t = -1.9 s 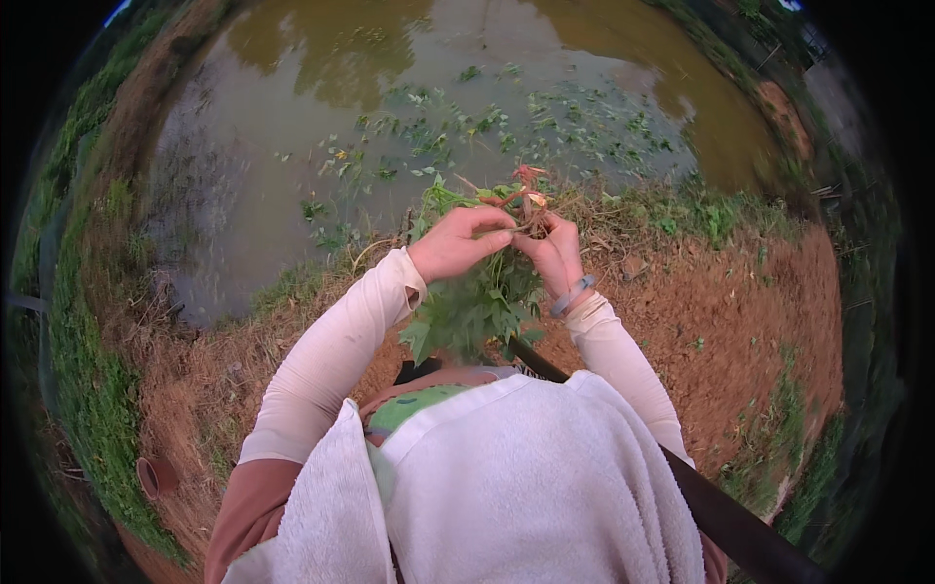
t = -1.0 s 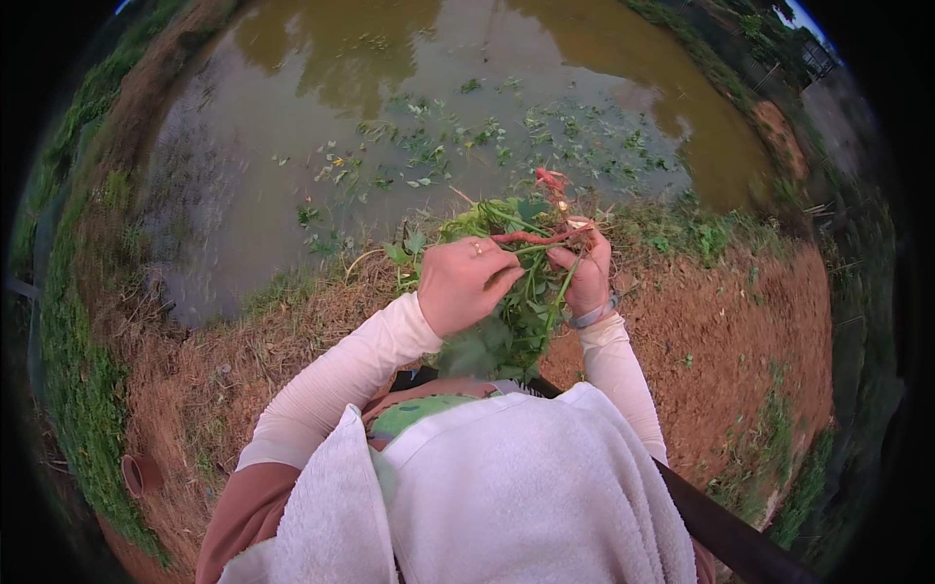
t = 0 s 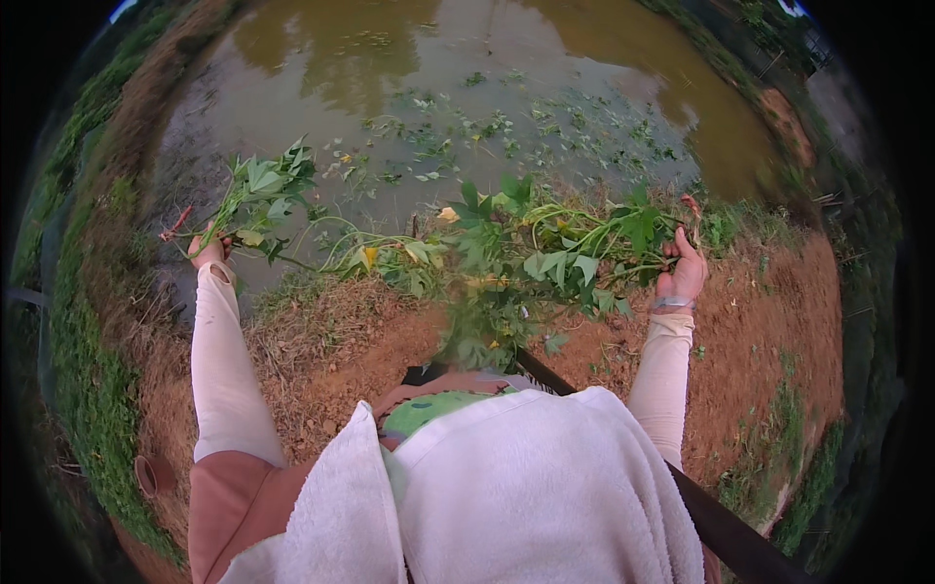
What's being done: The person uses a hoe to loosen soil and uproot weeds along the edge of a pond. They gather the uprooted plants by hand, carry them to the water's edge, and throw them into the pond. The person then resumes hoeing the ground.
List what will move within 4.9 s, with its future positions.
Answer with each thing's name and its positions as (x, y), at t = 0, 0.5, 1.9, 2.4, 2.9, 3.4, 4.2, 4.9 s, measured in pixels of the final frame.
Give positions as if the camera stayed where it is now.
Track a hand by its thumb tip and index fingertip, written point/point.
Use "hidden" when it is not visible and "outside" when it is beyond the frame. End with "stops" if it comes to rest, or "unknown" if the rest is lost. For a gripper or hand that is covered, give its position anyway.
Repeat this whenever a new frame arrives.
bunch of leafy green vines: (562, 255) (533, 271) (501, 282) (494, 296) (503, 284) (510, 293) (484, 312) (501, 284)
leafy vine with red root: (263, 197) (288, 333) (167, 118) (286, 219) stops
left hand: (211, 222)/(216, 229) (251, 330)/(250, 334) (324, 225)/(329, 223) (378, 311)/(381, 310) (399, 309)/(404, 307) (463, 268)/(469, 255) (467, 237)/(474, 232) (497, 284)/(494, 278)
right hand: (680, 229)/(682, 235) (620, 234)/(623, 233) (575, 249)/(585, 252) (552, 268)/(563, 254) (553, 260)/(565, 241) (568, 274)/(578, 246) (506, 281)/(508, 263) (532, 262)/(540, 236)

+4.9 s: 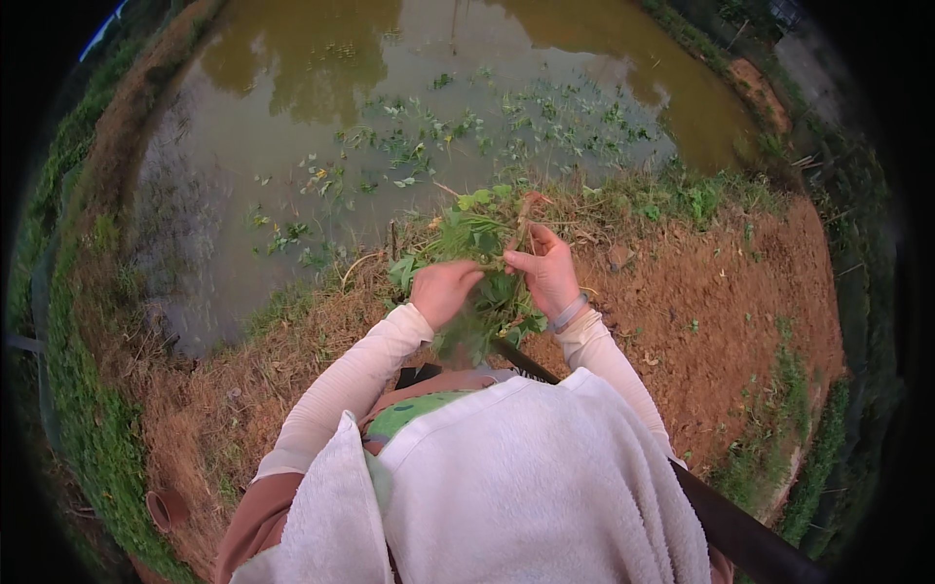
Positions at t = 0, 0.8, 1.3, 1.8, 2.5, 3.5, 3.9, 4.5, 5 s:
bunch of leafy green vines: (482, 277) (431, 294) (443, 303) (446, 282) (538, 220) (430, 268) (453, 286) (461, 290) (462, 301)
long leafy vine: hidden hidden hidden (287, 255) (261, 354) (365, 287) (354, 274) (290, 309) (274, 356)
left hand: (478, 278)/(475, 273) (391, 233)/(391, 225) (309, 234)/(300, 235) (226, 252)/(222, 257) (134, 349)/(144, 354) (330, 268)/(347, 274) (251, 209)/(272, 207) (163, 284)/(178, 272) (175, 371)/(185, 359)
right hand: (509, 252)/(515, 226) (478, 272)/(488, 254) (469, 308)/(475, 300) (567, 246)/(562, 253) (674, 193)/(661, 190) (497, 244)/(496, 242) (506, 271)/(507, 271) (534, 270)/(531, 274) (522, 272)/(520, 273)

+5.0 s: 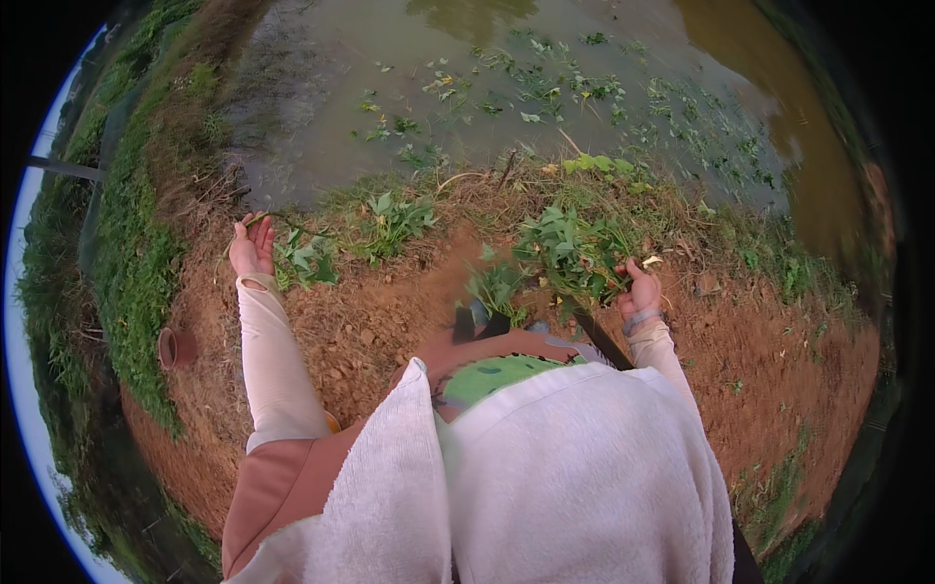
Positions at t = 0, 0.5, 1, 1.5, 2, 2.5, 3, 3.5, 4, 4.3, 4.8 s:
bunch of leafy green vines: (562, 260) (564, 255) (566, 260) (564, 264) (564, 269) (568, 271) (581, 258) (593, 213) (585, 201) (597, 206) (592, 232)
long leafy vine: (351, 241) (388, 286) (378, 176) (472, 35) (533, 121) (533, 121) (533, 121) (533, 121) (533, 121) (533, 121) hidden
left hand: (235, 225)/(250, 215) (353, 377)/(359, 378) (360, 17)/(361, 19) outside (420, 285)/(422, 286) (461, 269)/(460, 268) (544, 246)/(546, 233) (572, 276)/(576, 251) (599, 243)/(596, 231) (606, 252)/(614, 239) (598, 219)/(600, 220)
right hand: (631, 259)/(629, 259) (624, 263)/(624, 262) (622, 269)/(624, 269) (619, 273)/(619, 274) (618, 274)/(618, 275) (623, 271)/(623, 269) (640, 265)/(649, 243) (654, 216)/(652, 206) (633, 206)/(631, 174) (635, 217)/(634, 188) (627, 228)/(633, 213)

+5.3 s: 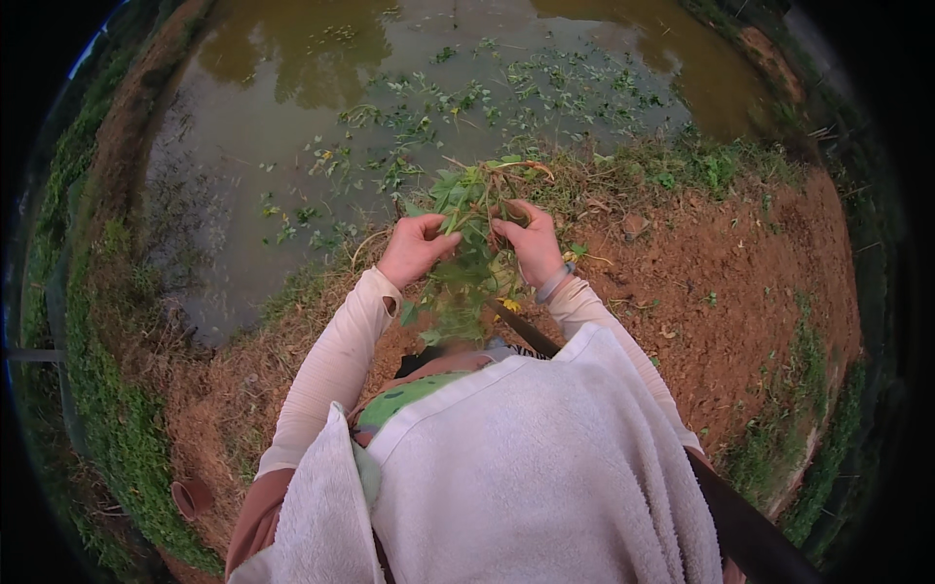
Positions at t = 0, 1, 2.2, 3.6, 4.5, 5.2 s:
bunch of leafy green vines: (467, 248) (492, 264) (472, 281) (443, 286) (453, 294) (463, 296)
vine with green and yellow leaves: hidden (334, 215) (327, 361) (190, 22) (320, 147) (320, 147)
left hand: (457, 237)/(459, 233) (213, 227)/(212, 233) (298, 419)/(299, 427) (307, 273)/(306, 269) (378, 338)/(379, 337) (375, 349)/(376, 350)
right hand: (495, 223)/(494, 208) (533, 225)/(529, 228) (505, 268)/(515, 262) (470, 281)/(476, 276) (480, 292)/(487, 287) (491, 293)/(502, 288)

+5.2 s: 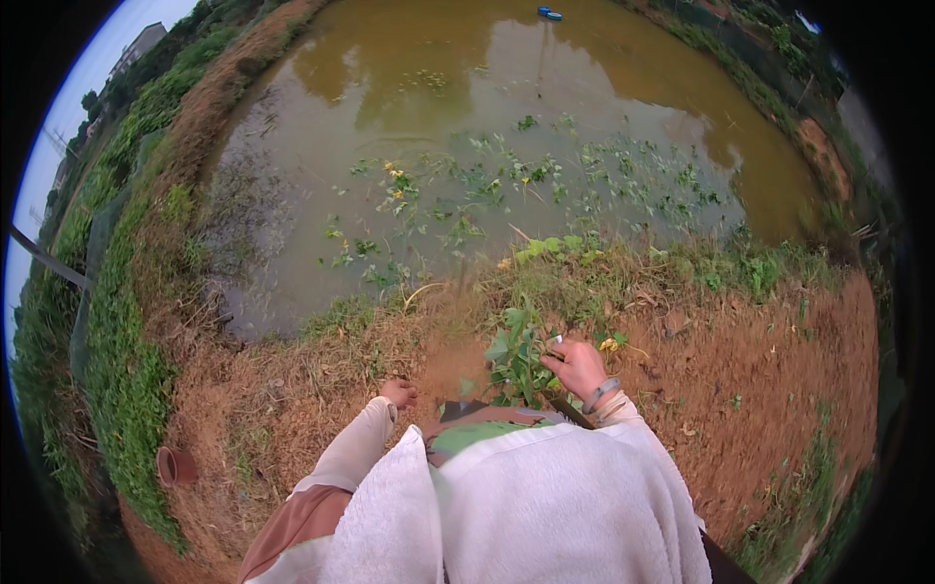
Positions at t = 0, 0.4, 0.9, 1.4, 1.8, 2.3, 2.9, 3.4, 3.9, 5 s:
bunch of leafy green vines: (519, 358) (538, 333) (554, 304) (544, 285) (454, 286) (411, 319) (383, 330) (367, 346) (357, 131) hidden
long-handled hoe: (573, 415) (573, 415) (573, 415) (573, 415) (573, 415) (589, 439) (681, 400) (670, 427) (678, 404) (619, 282)
left hand: (415, 389)/(416, 390) (466, 363)/(462, 348) (550, 358)/(546, 317) (530, 298)/(524, 306) (436, 267)/(437, 282) (390, 298)/(391, 311) (372, 315)/(362, 330) (357, 319)/(359, 331) (340, 199)/(326, 195) (499, 214)/(590, 166)
right hand: (544, 360)/(554, 358) (562, 332)/(567, 334) (585, 304)/(577, 305) (590, 305)/(589, 286) (586, 392)/(588, 391) (576, 445)/(574, 419) (720, 389)/(723, 395) (806, 410)/(806, 419) (785, 379)/(790, 383) (594, 348)/(600, 342)

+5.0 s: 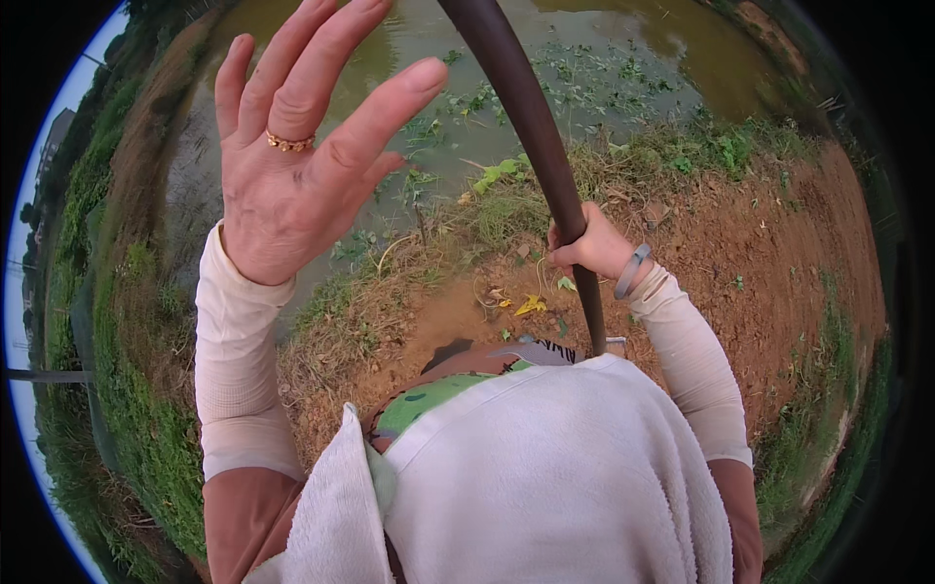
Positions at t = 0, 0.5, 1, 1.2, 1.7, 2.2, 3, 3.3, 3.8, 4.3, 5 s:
long-handled hoe: (555, 182) (574, 288) (574, 295) (553, 292) (614, 304) (558, 290) (478, 303) (478, 305) (445, 304) (467, 209) (602, 170)
left hand: (361, 156)/(411, 56) (404, 153)/(414, 155) (415, 150)/(435, 151) (385, 156)/(398, 153) (383, 237)/(393, 234) (370, 265)/(375, 263) (206, 313)/(208, 308) (256, 316)/(260, 309) (146, 246)/(143, 236) (325, 124)/(358, 110) (446, 220)/(466, 193)
right hand: (553, 262)/(557, 253) (585, 362)/(592, 355) (593, 360)/(587, 363) (585, 360)/(582, 361) (639, 317)/(637, 320) (590, 296)/(588, 301) (527, 299)/(534, 304) (563, 301)/(564, 304) (505, 291)/(504, 294) (528, 274)/(537, 256) (571, 180)/(582, 183)

